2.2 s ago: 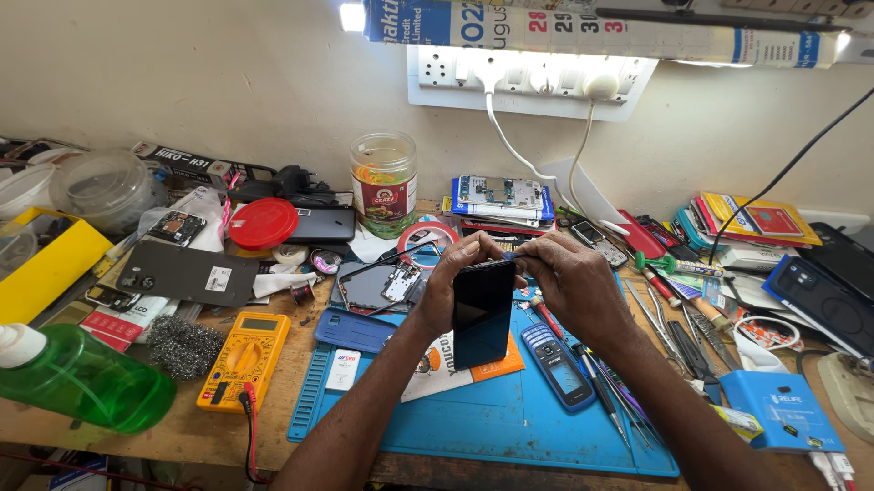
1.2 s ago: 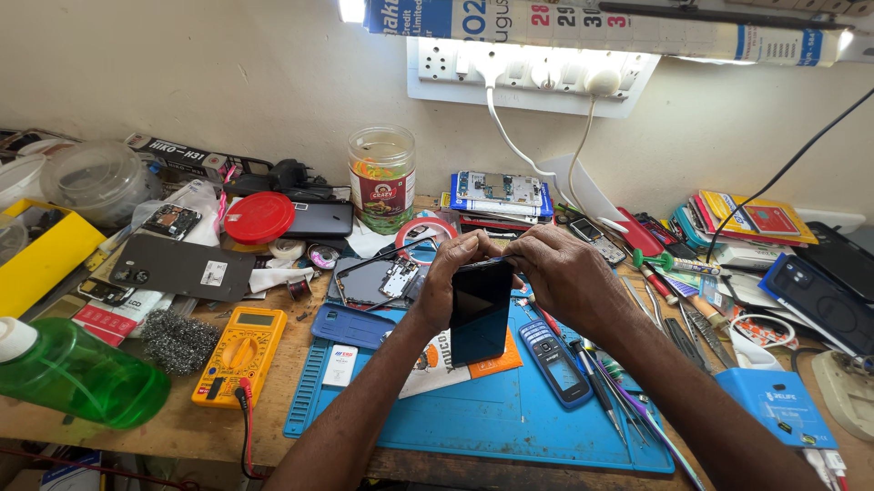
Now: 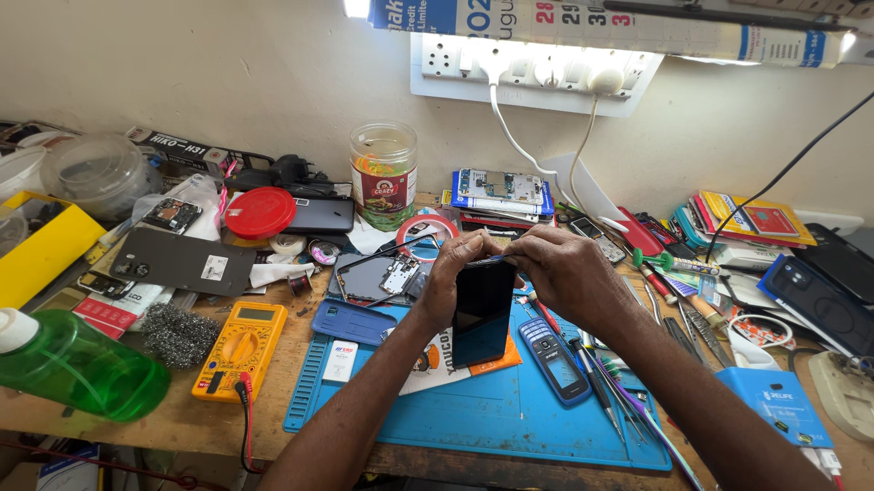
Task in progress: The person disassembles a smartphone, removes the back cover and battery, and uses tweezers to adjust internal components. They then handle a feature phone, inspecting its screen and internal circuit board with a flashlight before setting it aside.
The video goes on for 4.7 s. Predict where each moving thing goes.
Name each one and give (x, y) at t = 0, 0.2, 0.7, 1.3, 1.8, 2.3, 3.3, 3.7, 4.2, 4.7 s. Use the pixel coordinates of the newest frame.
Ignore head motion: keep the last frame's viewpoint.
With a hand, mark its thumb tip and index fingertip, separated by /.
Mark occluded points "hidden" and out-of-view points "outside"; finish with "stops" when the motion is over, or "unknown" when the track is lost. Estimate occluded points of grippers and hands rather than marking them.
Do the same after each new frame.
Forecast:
black smartphone with open back: (482, 314) (485, 318) (479, 321) (500, 456) outside outside hidden hidden hidden hidden
small black piece with blue film: (498, 256) (503, 259) (514, 257) (541, 328) (577, 319) (607, 323) (645, 334) (587, 400) outside outside
left hand: (473, 236)/(503, 259) (476, 241)/(505, 258) (476, 248)/(503, 270) (497, 382)/(527, 395) (569, 368)/(607, 388) (696, 360)/(715, 385) unknown
right hand: (511, 262)/(510, 255) (518, 265)/(516, 259) (523, 276)/(521, 265) (550, 403)/(551, 391) (627, 397)/(619, 401) (726, 432)/(718, 449) outside outside unknown

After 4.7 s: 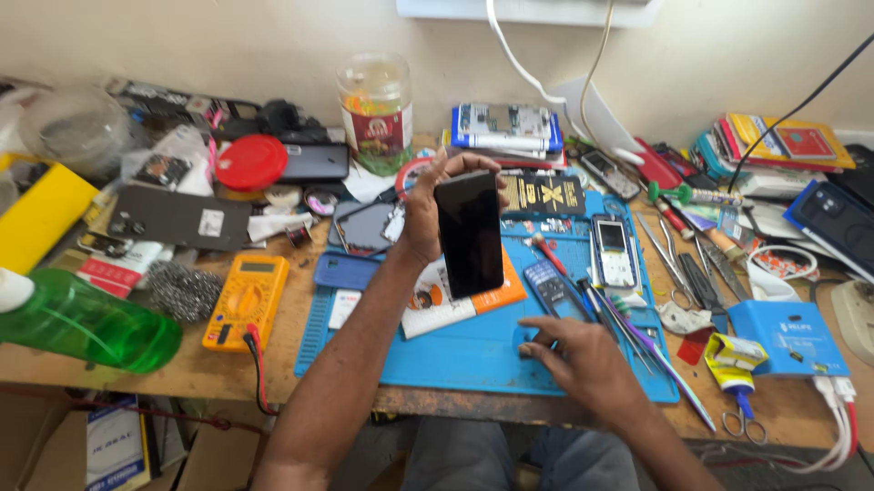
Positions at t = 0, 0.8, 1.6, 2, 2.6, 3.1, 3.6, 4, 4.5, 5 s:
black smartphone with open back: (470, 235) (535, 222) (543, 245) (529, 244) (523, 240) (476, 234) (461, 235) (458, 241) (433, 220) (443, 222)
left hand: (435, 149)/(488, 168) (483, 157)/(543, 148) (498, 177)/(553, 172) (488, 182)/(524, 175) (480, 175)/(536, 171) (441, 166)/(494, 166) (418, 170)/(471, 165) (418, 180)/(475, 177) (383, 161)/(437, 153) (399, 162)/(456, 155)
right hand: (528, 346)/(523, 320) (553, 240)/(543, 220) (540, 222)/(537, 197) (533, 226)/(509, 186) (522, 235)/(517, 203) (475, 221)/(467, 195) (452, 241)/(453, 230) (449, 248)/(458, 255) (460, 240)/(465, 227) (440, 227)/(454, 243)

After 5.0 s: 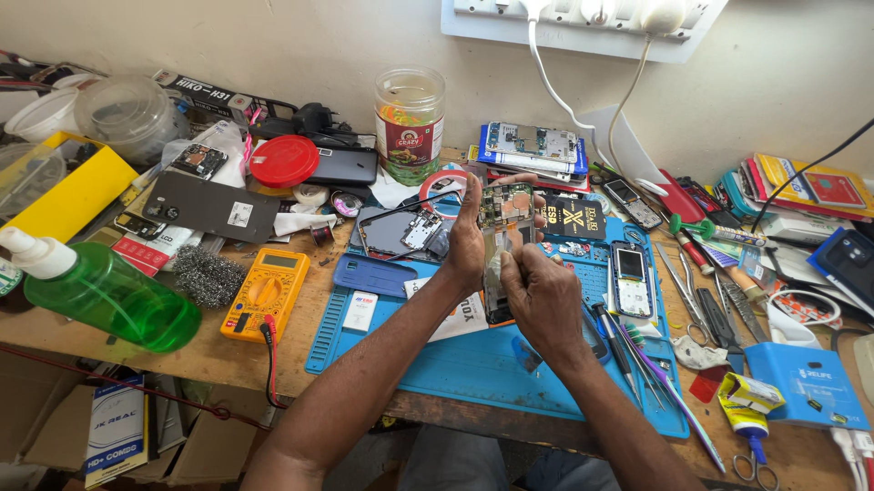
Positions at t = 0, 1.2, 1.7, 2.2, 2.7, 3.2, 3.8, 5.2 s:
black smartphone with open back: (507, 251) (508, 265) (515, 265) (516, 263) (517, 262) (513, 263) (511, 260) (488, 250)
left hand: (465, 177)/(531, 176) (465, 179)/(533, 183) (481, 177)/(545, 183) (492, 179)/(550, 191) (489, 181)/(549, 192) (487, 179)/(547, 191) (484, 179)/(545, 192) (444, 167)/(513, 174)
right hand: (503, 256)/(517, 276) (519, 260)/(527, 230) (518, 245)/(517, 212) (521, 249)/(513, 228) (521, 249)/(520, 235) (523, 251)/(520, 241) (522, 256)/(518, 245) (489, 284)/(484, 271)

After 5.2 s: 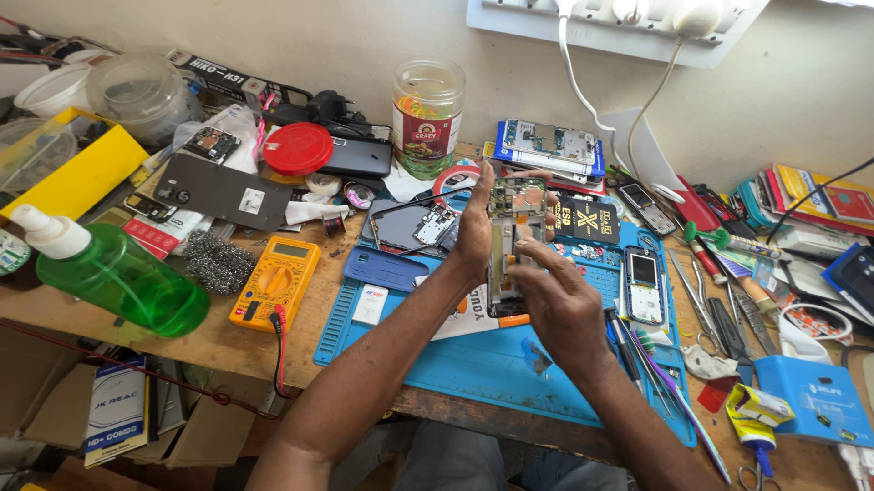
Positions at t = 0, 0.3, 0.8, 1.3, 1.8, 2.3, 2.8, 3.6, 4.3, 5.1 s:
black smartphone with open back: (516, 248) (515, 252) (511, 256) (506, 253) (495, 239) (466, 200) (523, 242) (445, 288) stops
small black piece with blue film: (537, 357) (537, 357) (537, 357) (537, 357) (537, 357) (511, 334) (563, 339) (506, 402) (461, 320) (489, 316)
left hand: (478, 166)/(544, 176) (481, 169)/(548, 180) (478, 172)/(543, 182) (470, 170)/(537, 181) (461, 158)/(527, 166) (443, 130)/(480, 124) (546, 273)/(516, 238) (513, 418)/(517, 402) (494, 328)/(495, 327) (517, 333)/(522, 320)
right hand: (517, 281)/(514, 268) (521, 270)/(512, 248) (520, 290)/(513, 286) (517, 305)/(512, 303) (525, 300)/(534, 284) (508, 345)/(510, 320) (557, 359)/(560, 342) (534, 430)/(543, 391) (704, 331)/(702, 315) (671, 383)/(682, 372)

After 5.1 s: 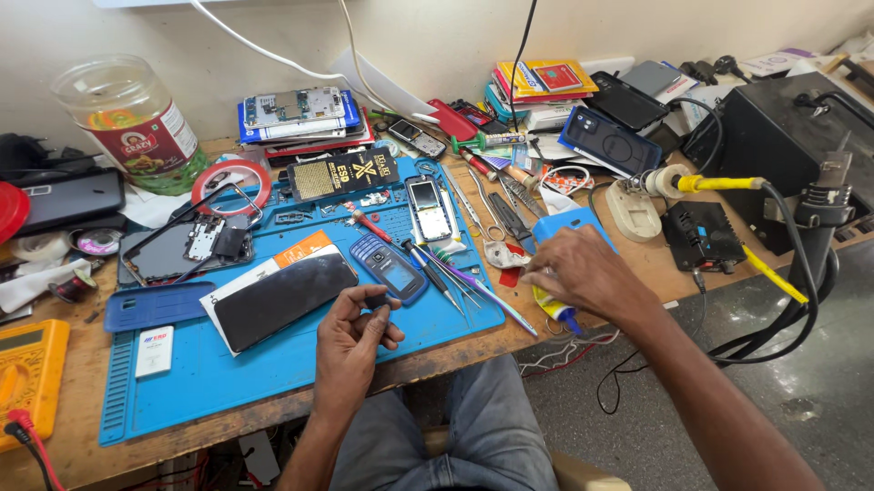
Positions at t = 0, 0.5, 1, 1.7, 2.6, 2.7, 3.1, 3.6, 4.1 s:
small black piece with blue film: (374, 301) (371, 308) (378, 308) (364, 305) (385, 293) (387, 295) (424, 310) (443, 327) (455, 334)
yellow glue tube with blue cap: (550, 301) (550, 301) (550, 301) (539, 201) (493, 186) stops
small steel scissors: (564, 323) (564, 323) (564, 323) (564, 323) (574, 313) (575, 316) (632, 349) (470, 393) (470, 391)
left hand: (386, 308)/(387, 294) (384, 305)/(390, 307) (390, 305)/(392, 301) (369, 309)/(375, 296) (388, 303)/(383, 287) (391, 303)/(387, 289) (425, 320)/(422, 307) (446, 338)/(442, 327) (458, 344)/(453, 334)
right hand: (529, 286)/(535, 274) (496, 206)/(493, 186) (522, 209)/(508, 201) (535, 230)/(547, 184) (584, 339)/(585, 325) (588, 337)/(596, 327) (609, 334)/(604, 318) (456, 424)/(470, 399) (454, 423)/(471, 402)

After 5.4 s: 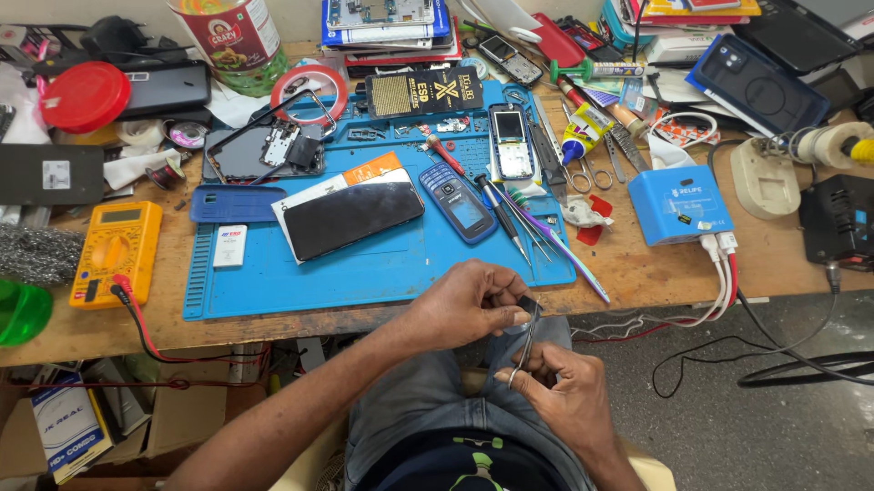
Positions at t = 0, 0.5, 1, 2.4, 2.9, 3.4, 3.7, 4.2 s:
small black piece with blue film: (526, 307) (521, 314) (495, 313) (580, 110) (539, 100) (542, 97) (586, 89) (569, 113)
small steel scissors: (527, 348) (534, 361) (629, 262) hidden hidden hidden hidden hidden
left hand: (527, 320)/(524, 308) (516, 326)/(521, 311) (500, 297)/(497, 294) unknown
right hand: (504, 375)/(524, 375) (528, 379)/(536, 377) (639, 275)/(645, 260) (562, 195)/(576, 124) (540, 193)/(541, 115) (544, 197)/(550, 108) (568, 191)/(589, 100) (562, 206)/(568, 126)

